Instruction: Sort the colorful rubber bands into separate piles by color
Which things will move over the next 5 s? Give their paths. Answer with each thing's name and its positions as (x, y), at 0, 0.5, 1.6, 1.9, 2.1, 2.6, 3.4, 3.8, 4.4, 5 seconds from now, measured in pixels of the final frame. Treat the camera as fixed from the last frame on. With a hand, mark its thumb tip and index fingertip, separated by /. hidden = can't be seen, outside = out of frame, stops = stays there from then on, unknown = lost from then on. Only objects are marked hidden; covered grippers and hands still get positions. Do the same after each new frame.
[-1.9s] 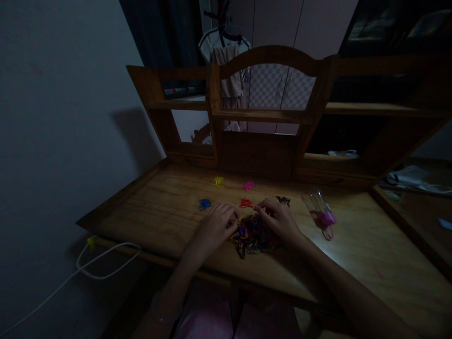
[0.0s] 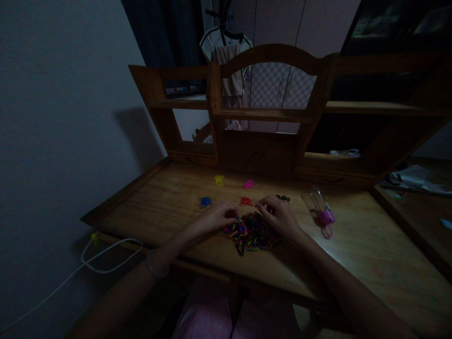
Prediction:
blue rubber band: (239, 219) (245, 217) (239, 213) (205, 199) (207, 201) hidden hidden hidden hidden hidden
yellow rubber band: hidden hidden hidden hidden hidden hidden (238, 215) (245, 212) (247, 213) (239, 199)
left hand: (237, 221)/(239, 220) (243, 217)/(246, 216) (237, 212)/(239, 212) (206, 199)/(207, 198) (206, 200)/(207, 198) (240, 223)/(244, 220) (237, 217)/(238, 217) (244, 213)/(243, 212) (248, 217)/(248, 217) (238, 198)/(237, 199)
right hand: (260, 206)/(258, 209) (253, 214)/(250, 215) (254, 212)/(252, 213) (257, 206)/(256, 211) (260, 204)/(258, 208) (262, 201)/(260, 206) (260, 204)/(259, 208) (252, 215)/(246, 205) (254, 215)/(249, 214) (260, 207)/(254, 203)

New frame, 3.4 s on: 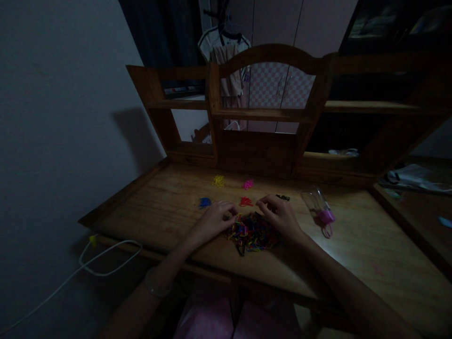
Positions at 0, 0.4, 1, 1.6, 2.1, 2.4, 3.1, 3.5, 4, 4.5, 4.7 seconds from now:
yellow rubber band: (238, 216) (245, 212) (247, 213) (239, 199) (217, 176) (215, 177) stops
yellow rubber band: hidden hidden hidden (254, 201) (258, 199) (257, 198) (255, 200) (254, 200) (251, 200) (235, 183) (220, 178)
left hand: (237, 217)/(238, 217) (244, 213)/(243, 213) (248, 218)/(248, 217) (238, 199)/(237, 199) (218, 178)/(220, 175) (218, 176)/(220, 176) (257, 202)/(258, 196) (255, 203)/(256, 197) (247, 205)/(249, 204) (219, 222)/(222, 219) (216, 220)/(219, 218)
right hand: (260, 204)/(259, 208) (253, 215)/(246, 205) (254, 216)/(249, 214) (260, 207)/(254, 204) (264, 204)/(258, 202) (264, 204)/(258, 202) (258, 208)/(253, 201) (260, 208)/(253, 203) (261, 207)/(254, 202) (241, 184)/(239, 185) (224, 177)/(223, 178)

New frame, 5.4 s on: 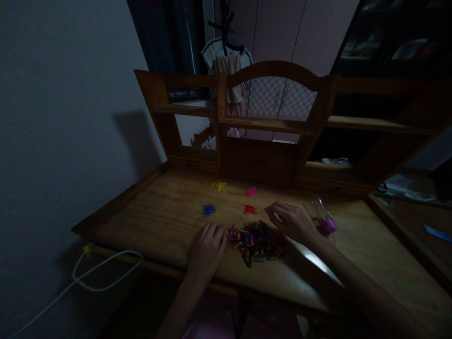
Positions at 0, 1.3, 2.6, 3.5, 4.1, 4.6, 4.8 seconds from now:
blue rubber band: hidden hidden hidden (253, 227) (248, 226) (224, 215) (208, 210)
left hand: (225, 234)/(230, 229) (253, 227)/(254, 228) (254, 231)/(253, 231) (249, 227)/(249, 226) (246, 226)/(245, 225) (221, 218)/(220, 218) (207, 213)/(207, 211)
right hand: (271, 215)/(267, 216) (270, 234)/(265, 230) (272, 227)/(271, 228) (271, 229)/(267, 225) stops

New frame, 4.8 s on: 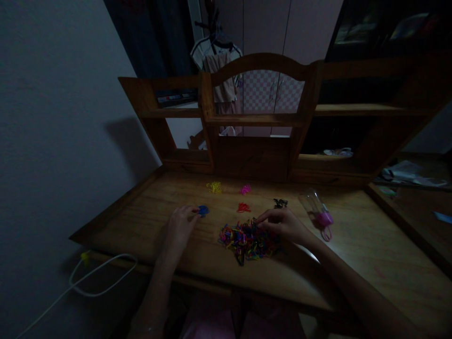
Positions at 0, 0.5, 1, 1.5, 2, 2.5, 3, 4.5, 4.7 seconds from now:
left hand: (198, 213)/(199, 212) (256, 232)/(255, 223) (208, 214)/(210, 214) (223, 222)/(225, 219) (251, 243)/(253, 236) (249, 236)/(253, 236) (248, 229)/(248, 229) (221, 232)/(225, 235) (221, 232)/(224, 235)
right hand: (261, 225)/(258, 224) (262, 225)/(259, 223) (261, 220)/(258, 219) (259, 235)/(255, 232) (260, 241)/(252, 231) (260, 241)/(252, 233) (257, 239)/(253, 230) (259, 221)/(257, 223) (260, 220)/(260, 222)

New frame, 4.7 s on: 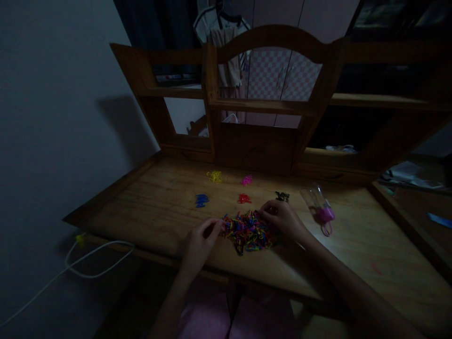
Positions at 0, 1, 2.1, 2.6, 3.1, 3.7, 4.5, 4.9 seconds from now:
black rubber band: hidden (256, 210) (286, 196) hidden hidden hidden hidden hidden
red rubber band tangle: hidden hidden hidden (271, 220) (271, 221) (273, 218) (270, 214) (263, 212)
right hand: (262, 212)/(261, 214) (262, 214)/(255, 212) (291, 195)/(288, 196) (281, 214)/(274, 209) (277, 223)/(272, 221) (278, 224)/(278, 221) (272, 220)/(273, 216) (267, 220)/(263, 214)

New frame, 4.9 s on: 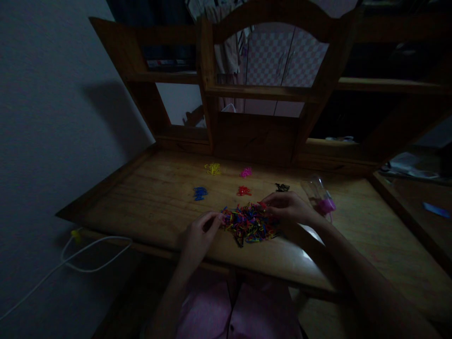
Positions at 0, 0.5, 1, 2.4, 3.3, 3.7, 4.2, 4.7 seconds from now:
left hand: (221, 217)/(224, 220) (221, 216)/(223, 220) (251, 218)/(251, 212) (264, 210)/(264, 205) (262, 207)/(262, 203) (261, 207)/(262, 199) (263, 208)/(260, 199) (263, 208)/(263, 196)
right hand: (268, 212)/(263, 207) (268, 209)/(263, 207) (265, 210)/(261, 208) (267, 210)/(260, 203) (268, 207)/(264, 194) (267, 210)/(263, 196) (269, 206)/(270, 194) (267, 215)/(268, 198)

